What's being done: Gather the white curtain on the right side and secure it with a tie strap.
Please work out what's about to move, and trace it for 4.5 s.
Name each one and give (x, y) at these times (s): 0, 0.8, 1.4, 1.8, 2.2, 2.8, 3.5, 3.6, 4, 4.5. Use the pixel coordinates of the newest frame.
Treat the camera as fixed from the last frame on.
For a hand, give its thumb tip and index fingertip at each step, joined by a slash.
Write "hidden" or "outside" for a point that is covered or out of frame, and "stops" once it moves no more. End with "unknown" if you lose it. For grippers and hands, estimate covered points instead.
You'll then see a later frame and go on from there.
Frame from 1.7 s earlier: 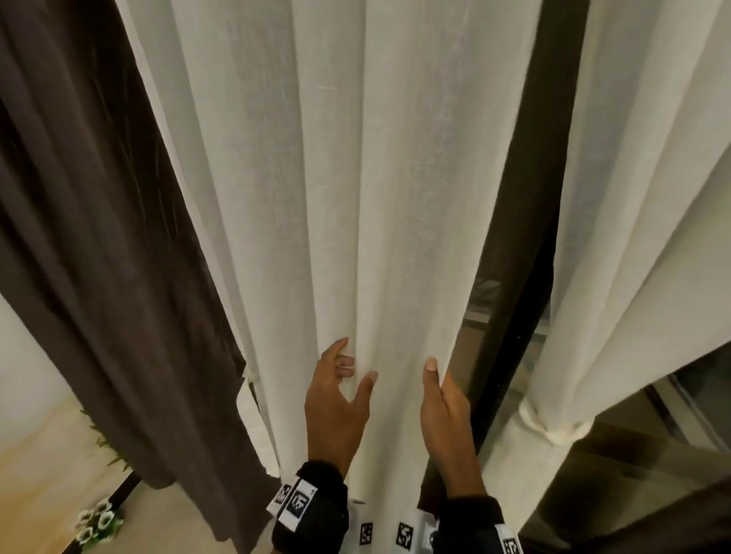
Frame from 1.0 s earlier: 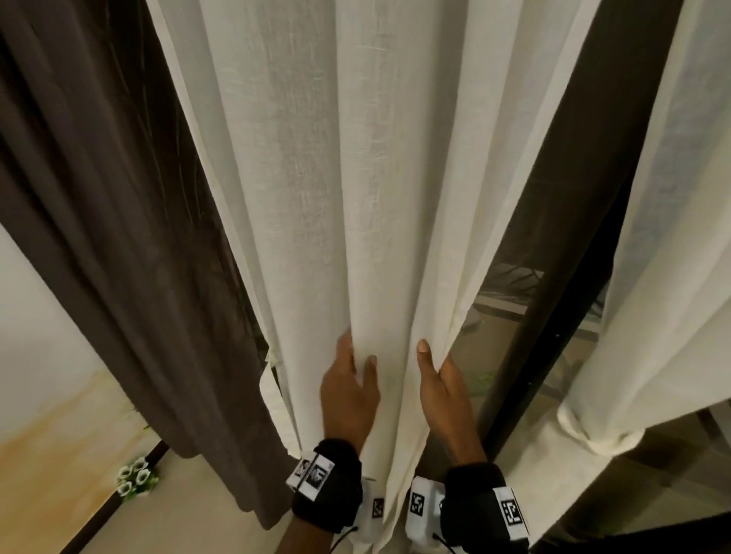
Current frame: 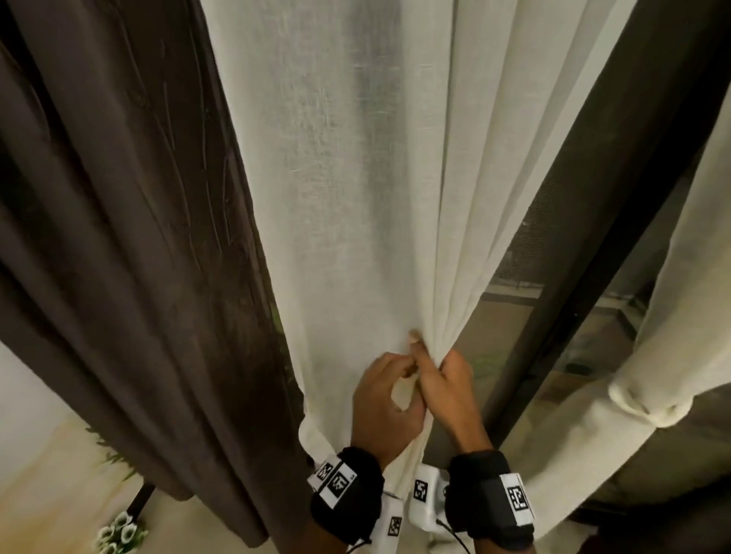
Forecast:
white sheer curtain: (383, 228) (402, 240) (401, 250) (399, 250) (395, 252) (416, 267) (426, 267) (426, 270) (445, 275) (459, 268)
white fabric tie strap: (313, 440) (313, 440) (313, 440) (414, 402) (413, 403) (448, 388) hidden hidden hidden (387, 390)
left hand: (417, 379)/(421, 364) (392, 363)/(411, 371) (426, 384)/(415, 369) (407, 381)/(397, 360) (404, 379)/(390, 350) (415, 421)/(402, 394) (439, 457)/(404, 400) (434, 449)/(409, 406) (392, 390)/(400, 359) (381, 395)/(379, 385)
right hand: (415, 336)/(409, 338) (419, 359)/(406, 351) (409, 445)/(409, 399) (399, 439)/(418, 430) (402, 430)/(411, 430) (470, 383)/(454, 376) unknown

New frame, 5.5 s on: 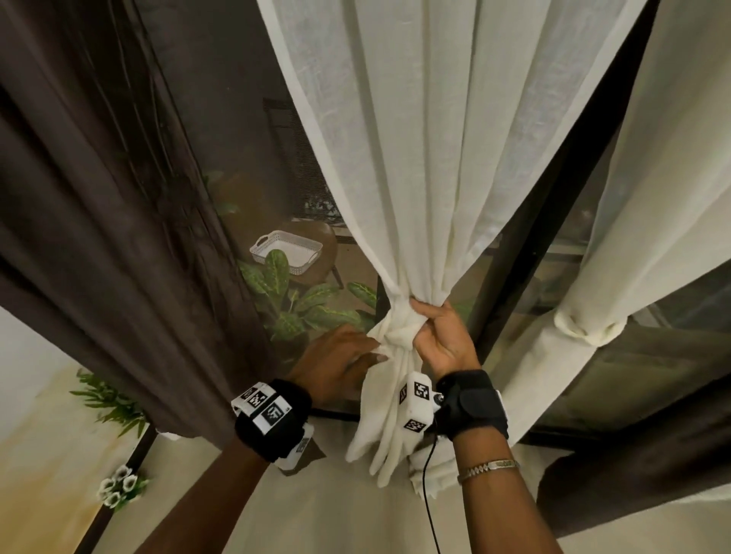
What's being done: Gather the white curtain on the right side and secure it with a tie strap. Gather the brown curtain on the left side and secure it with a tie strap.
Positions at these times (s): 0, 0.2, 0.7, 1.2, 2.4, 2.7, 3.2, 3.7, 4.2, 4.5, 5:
white sheer curtain: (423, 206) (426, 204) (426, 204) (354, 213) (353, 214) (351, 214) (363, 199) (414, 44) (376, 62) stops
white fabric tie strap: (394, 331) (393, 330) (406, 335) (379, 334) (384, 345) (383, 340) (379, 326) stops
brown curtain: (114, 234) (114, 234) (114, 234) (114, 234) (114, 234) (114, 234) (114, 234) (114, 234) (114, 234) (114, 234) outside
left hand: (379, 358)/(375, 361) (390, 349)/(381, 353) (390, 349)/(397, 323) (373, 338)/(363, 342) (389, 350)/(375, 351) (386, 343)/(371, 337) (353, 269)/(325, 251) (247, 193)/(250, 196) (300, 236)/(285, 225) (164, 251)/(156, 237) (87, 215)/(38, 193)
right hand: (409, 303)/(420, 278) (406, 295)/(409, 281) (415, 304)/(404, 296) (391, 301)/(417, 328) (386, 335)/(379, 339) (388, 330)/(379, 332) (418, 227)/(445, 207) (534, 180)/(526, 197) (408, 215)/(416, 236) (187, 249)/(210, 267) (176, 196)/(188, 216)

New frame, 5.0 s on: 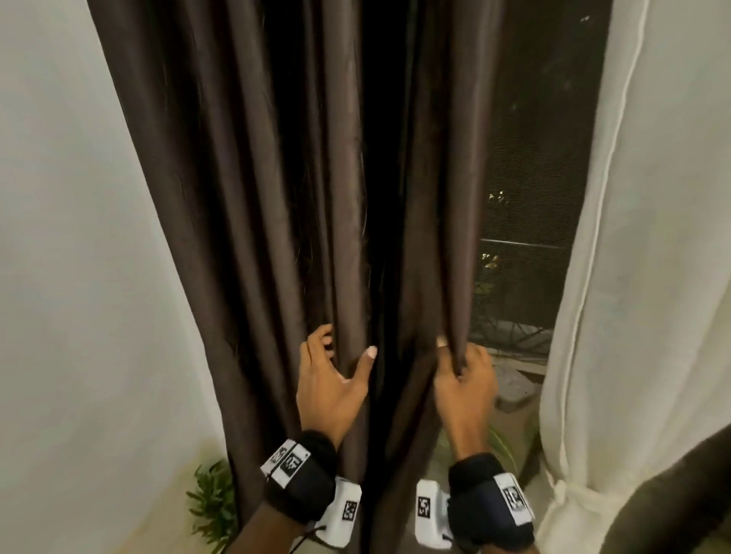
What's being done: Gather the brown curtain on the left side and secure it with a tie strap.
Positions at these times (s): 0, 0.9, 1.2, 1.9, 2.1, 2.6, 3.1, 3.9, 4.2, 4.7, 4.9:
brown curtain: (331, 246) (305, 211) (299, 202) (270, 201) (278, 183) (292, 192) (271, 206) (273, 233) (273, 241) (287, 251) (292, 259)
brown fabric tie strap: hidden hidden hidden (169, 342) (169, 342) (169, 342) (169, 342) (169, 342) (328, 423) (340, 381) (337, 379)
left hand: (372, 349)/(333, 324) (309, 309)/(263, 289) (315, 325)/(315, 307) (230, 293)/(212, 274) (266, 307)/(266, 291) (274, 292)/(271, 265) (300, 293)/(297, 282) (289, 303)/(295, 292) (291, 301)/(296, 286) (311, 347)/(310, 324) (313, 363)/(316, 341)
right hand: (445, 340)/(441, 356) (369, 334)/(387, 299) (354, 315)/(363, 301) (334, 299)/(341, 284) (306, 279)/(319, 273) (301, 285)/(295, 277) (283, 357)/(273, 312) (291, 403)/(300, 397) (315, 413)/(321, 413) (351, 364)/(353, 372) (356, 359)/(355, 362)

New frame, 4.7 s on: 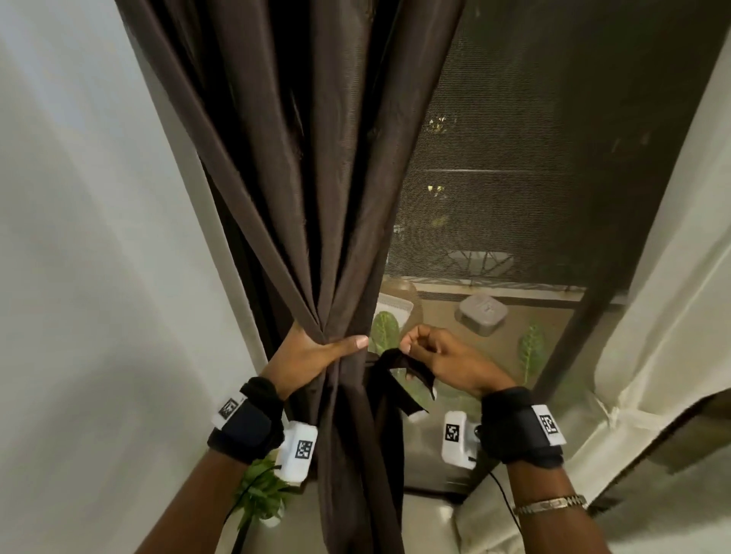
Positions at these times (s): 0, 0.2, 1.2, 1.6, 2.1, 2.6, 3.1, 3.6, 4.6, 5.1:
brown curtain: (320, 223) (321, 230) (331, 244) (330, 244) (342, 253) (353, 253) (359, 248) (341, 245) (335, 244) (339, 237)
brown fabric tie strap: (397, 368) (392, 365) (380, 401) (374, 398) (371, 388) (346, 395) (354, 387) (371, 391) (363, 366) (351, 357)
left hand: (366, 338)/(346, 306) (362, 353)/(354, 324) (370, 377)/(367, 361) (363, 374)/(342, 345) (347, 395)/(349, 388) (325, 403)/(312, 375) (333, 410)/(332, 395) (376, 415)/(376, 391) (361, 369)/(366, 364) (352, 355)/(368, 362)
right hand: (402, 344)/(403, 352) (402, 336)/(403, 341) (369, 398)/(361, 386) (339, 427)/(350, 364) (346, 391)/(358, 374) (350, 386)/(365, 372) (354, 381)/(373, 380) (363, 390)/(364, 384) (367, 368)/(354, 352) (344, 420)/(349, 352)

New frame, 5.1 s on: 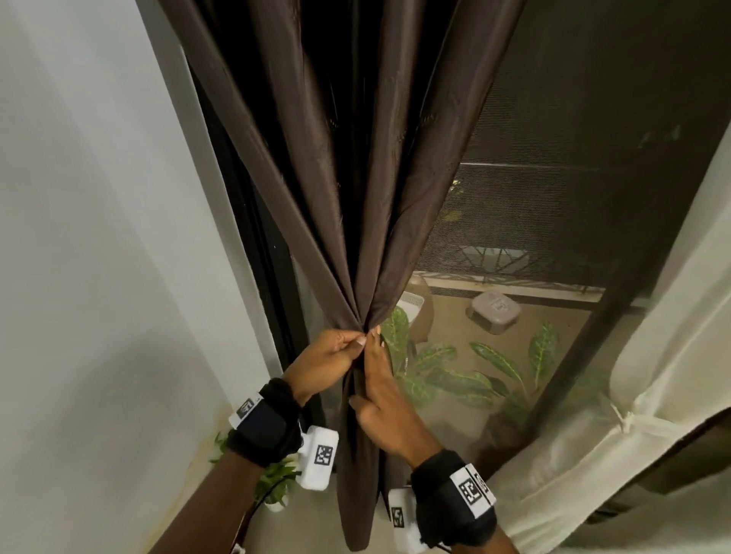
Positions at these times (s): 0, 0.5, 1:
brown curtain: (356, 217) (351, 155) (346, 54)
brown fabric tie strap: (364, 338) (352, 349) (352, 349)
left hand: (365, 336)/(382, 344) (279, 175)/(254, 181) (198, 142)/(197, 165)
right hand: (356, 400)/(362, 334) (420, 162)/(439, 157) (473, 135)/(472, 148)

